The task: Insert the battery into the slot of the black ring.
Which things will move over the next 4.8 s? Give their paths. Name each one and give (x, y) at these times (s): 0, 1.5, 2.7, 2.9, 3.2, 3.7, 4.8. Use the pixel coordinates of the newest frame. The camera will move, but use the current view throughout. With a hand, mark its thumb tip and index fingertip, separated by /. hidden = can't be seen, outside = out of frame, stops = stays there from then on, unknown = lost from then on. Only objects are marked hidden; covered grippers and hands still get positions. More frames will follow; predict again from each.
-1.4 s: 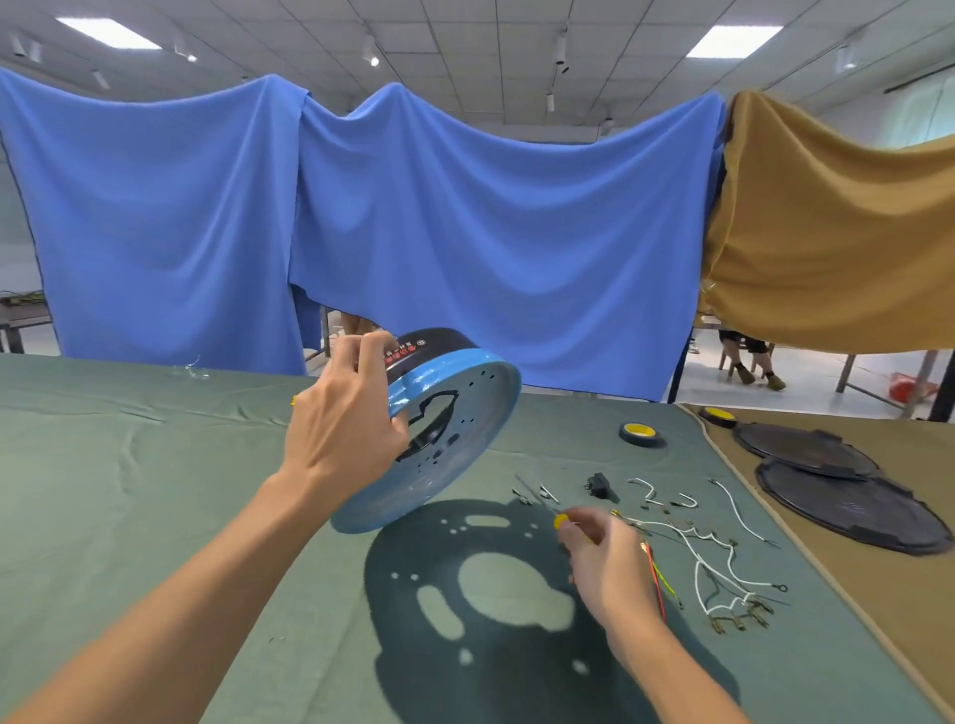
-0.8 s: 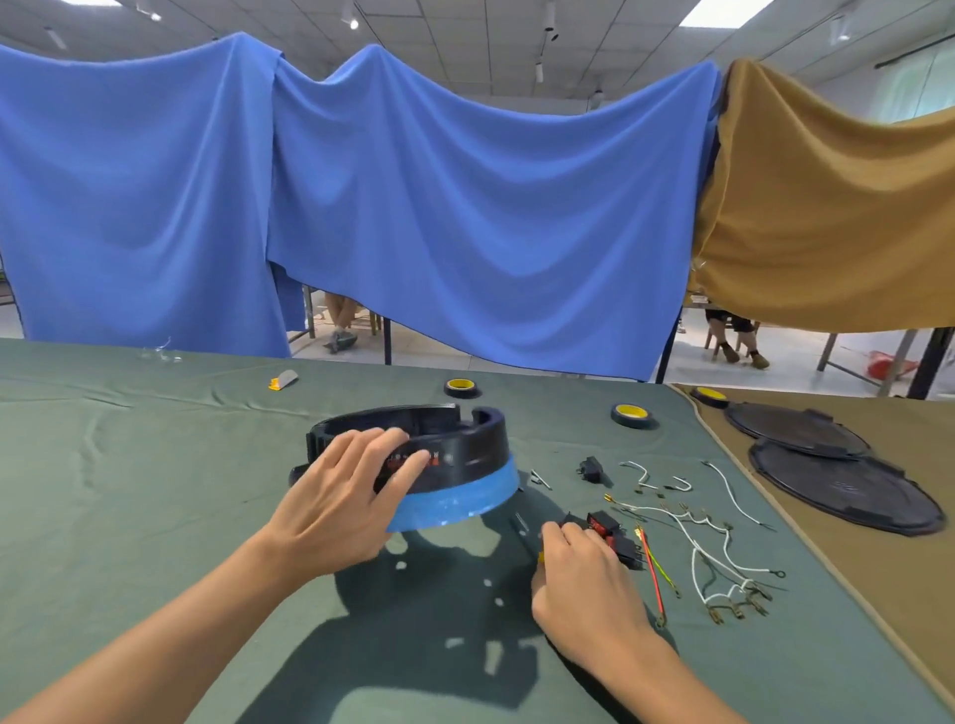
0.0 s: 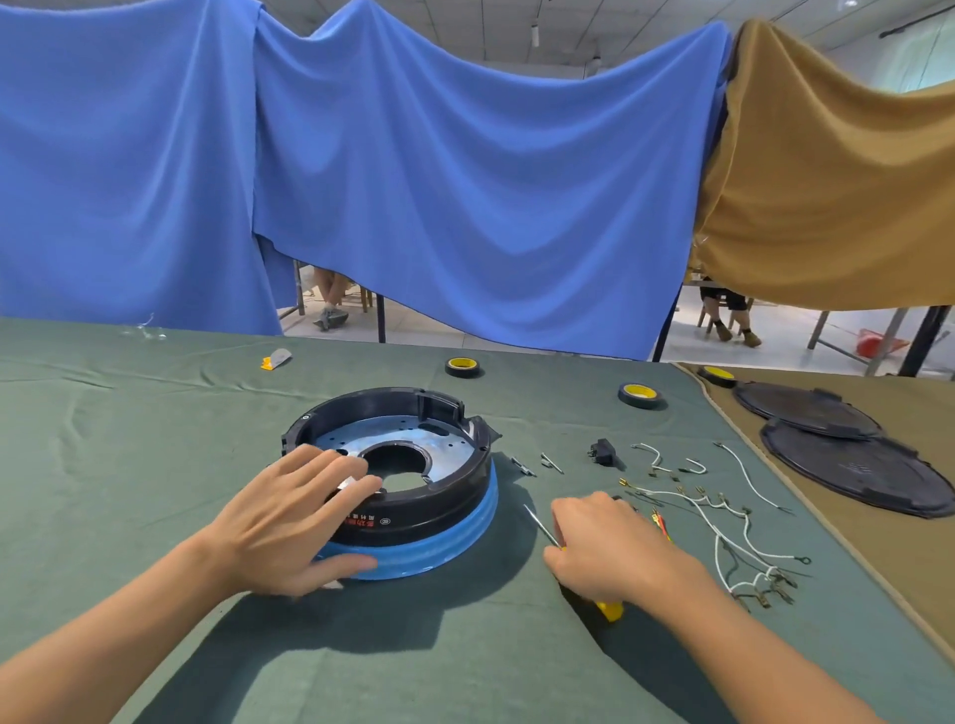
round black and blue appliance housing: (394, 478) (392, 453) (391, 456) (391, 456) (396, 459) (397, 458) (394, 452)
left hand: (382, 541)/(375, 478) (461, 455)/(439, 460) (463, 454)/(443, 461) (463, 455)/(446, 457) (461, 454)/(458, 435) (476, 482)/(458, 458) (465, 496)/(434, 445)
right hand: (552, 540)/(571, 538) (502, 435)/(497, 434) (490, 438)/(465, 442) (493, 438)/(463, 448) (550, 420)/(530, 422) (536, 459)/(547, 457) (523, 450)/(517, 444)

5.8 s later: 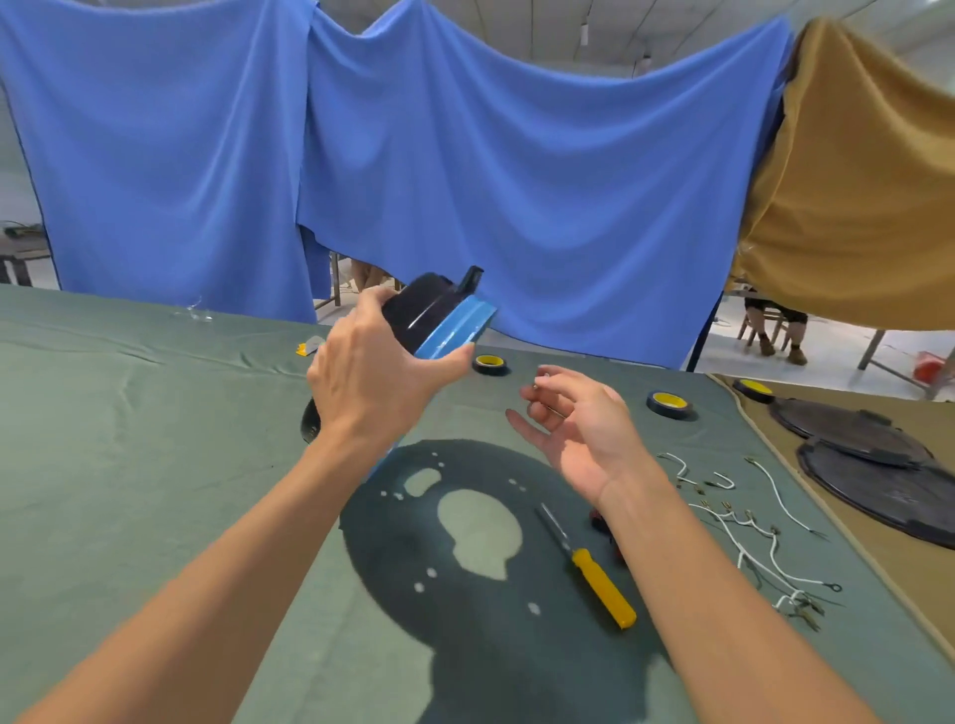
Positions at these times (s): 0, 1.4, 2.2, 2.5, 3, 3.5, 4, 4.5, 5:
round black and blue appliance housing: (406, 351) (425, 435) (461, 446) stops
small silver screw: hidden hidden (425, 372) (412, 381) (408, 388) (405, 390) (403, 391) (400, 393) hidden
left hand: (471, 341)/(394, 288) (366, 355)/(362, 397) (403, 375)/(416, 406) (403, 374)/(417, 406) (404, 372)/(420, 407) (402, 373)/(419, 407) stops
right hand: (534, 384)/(534, 372) (477, 359)/(475, 353) (430, 357)/(431, 360) (419, 370)/(414, 373) (414, 374)/(401, 379) (407, 378)/(404, 382) (405, 384)/(397, 386) stops

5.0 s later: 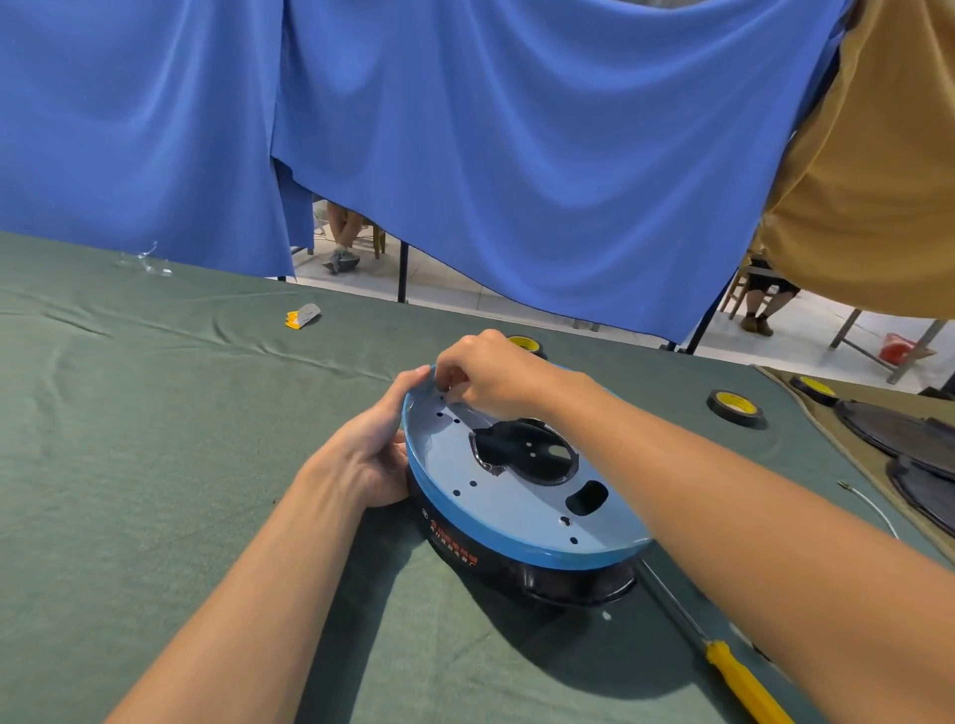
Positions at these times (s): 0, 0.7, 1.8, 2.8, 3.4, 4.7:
round black and blue appliance housing: (525, 476) (525, 477) (526, 477) (525, 476) (526, 477) (478, 432)
left hand: (444, 371)/(459, 416) (446, 374)/(462, 418) (444, 370)/(463, 415) (441, 371)/(457, 414) (443, 371)/(460, 416) (387, 377)/(382, 413)
right hand: (448, 388)/(440, 387) (436, 380)/(445, 386) (466, 381)/(460, 398) (447, 383)/(458, 385) (450, 388)/(445, 394) (654, 420)/(637, 427)

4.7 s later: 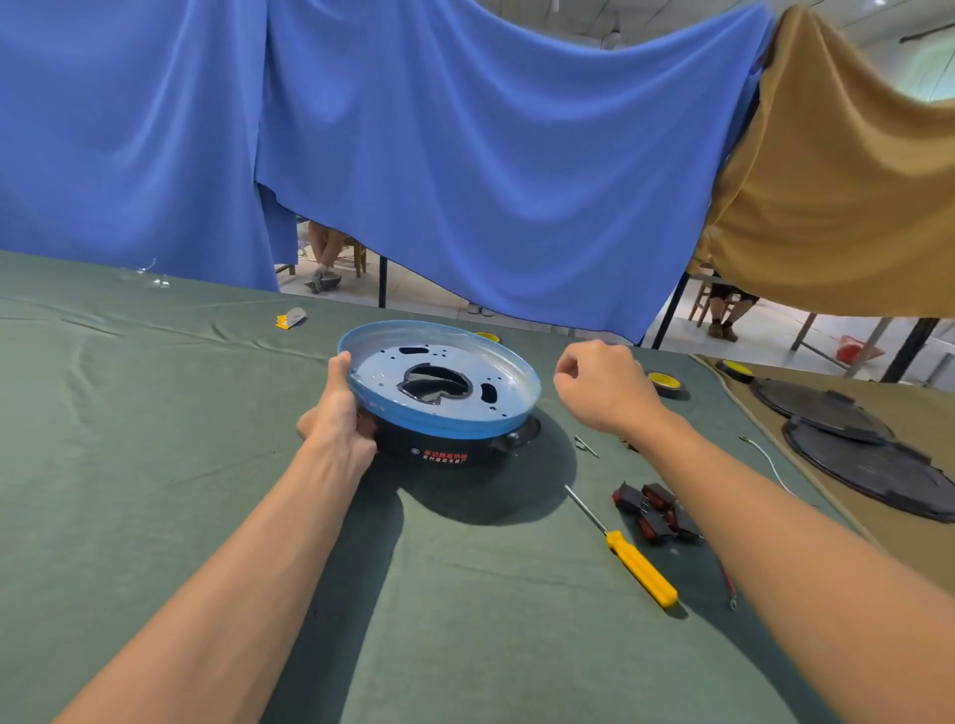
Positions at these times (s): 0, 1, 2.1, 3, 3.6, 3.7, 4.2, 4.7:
round black and blue appliance housing: (437, 394) (473, 410) (457, 380) (466, 400) stops
yellow-handled screwdriver: (627, 554) (622, 388) (448, 303) (420, 307) (409, 309) stops
left hand: (363, 349)/(360, 381) (410, 382)/(387, 441) (386, 349)/(387, 398) (395, 348)/(398, 404) stops
right hand: (569, 375)/(558, 382) (622, 393)/(599, 390) (434, 282)/(448, 256) (405, 288)/(410, 256) (392, 280)/(419, 289) (394, 280)/(422, 279) (399, 282)/(411, 283) (405, 281)/(407, 286)

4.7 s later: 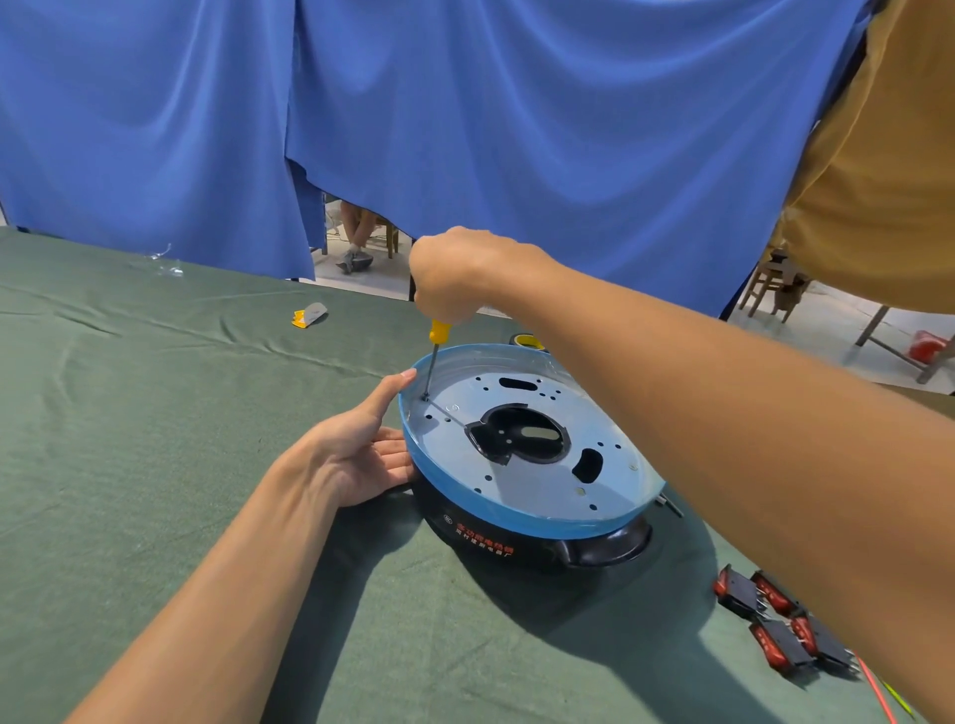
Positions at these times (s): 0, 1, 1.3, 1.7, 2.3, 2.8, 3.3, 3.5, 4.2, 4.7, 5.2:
yellow-handled screwdriver: (440, 327) (427, 349) (430, 348) (431, 348) (430, 356) (416, 349) (414, 345) (419, 344) (413, 348) (410, 356) (414, 361)
small silver screw: (424, 397) (418, 428) stops
left hand: (430, 379)/(426, 435) (420, 372)/(395, 424) (407, 364)/(388, 418) (409, 389)/(415, 392) (435, 395)/(446, 376) (429, 388)/(435, 377) (434, 354)/(437, 354) (431, 355)/(443, 343) (422, 377)/(427, 375) (436, 385)/(432, 386) (430, 384)/(438, 399)
right hand: (442, 284)/(445, 292) (411, 330)/(406, 328) (408, 328)/(410, 330) (412, 325)/(410, 328) (442, 316)/(438, 319) (409, 327)/(416, 326) (400, 313)/(418, 308) (425, 319)/(418, 320) (394, 316)/(416, 317) (417, 304)/(421, 323) (409, 326)/(407, 331)

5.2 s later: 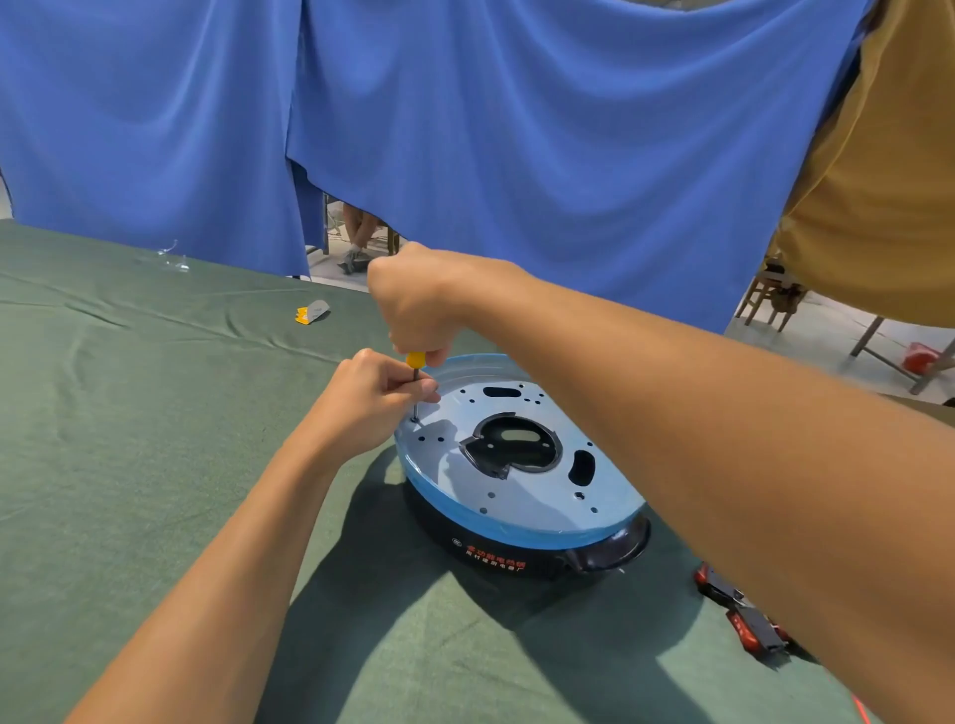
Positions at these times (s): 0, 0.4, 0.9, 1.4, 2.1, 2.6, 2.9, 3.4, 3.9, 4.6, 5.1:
right hand: (410, 323)/(409, 327) (408, 309)/(413, 318) (412, 315)/(425, 326) (408, 342)/(424, 334) (406, 326)/(418, 325) (413, 329)/(415, 325) (412, 311)/(425, 316) (415, 308)/(417, 319) (420, 314)/(423, 316) (415, 310)/(434, 320) (416, 310)/(426, 325)

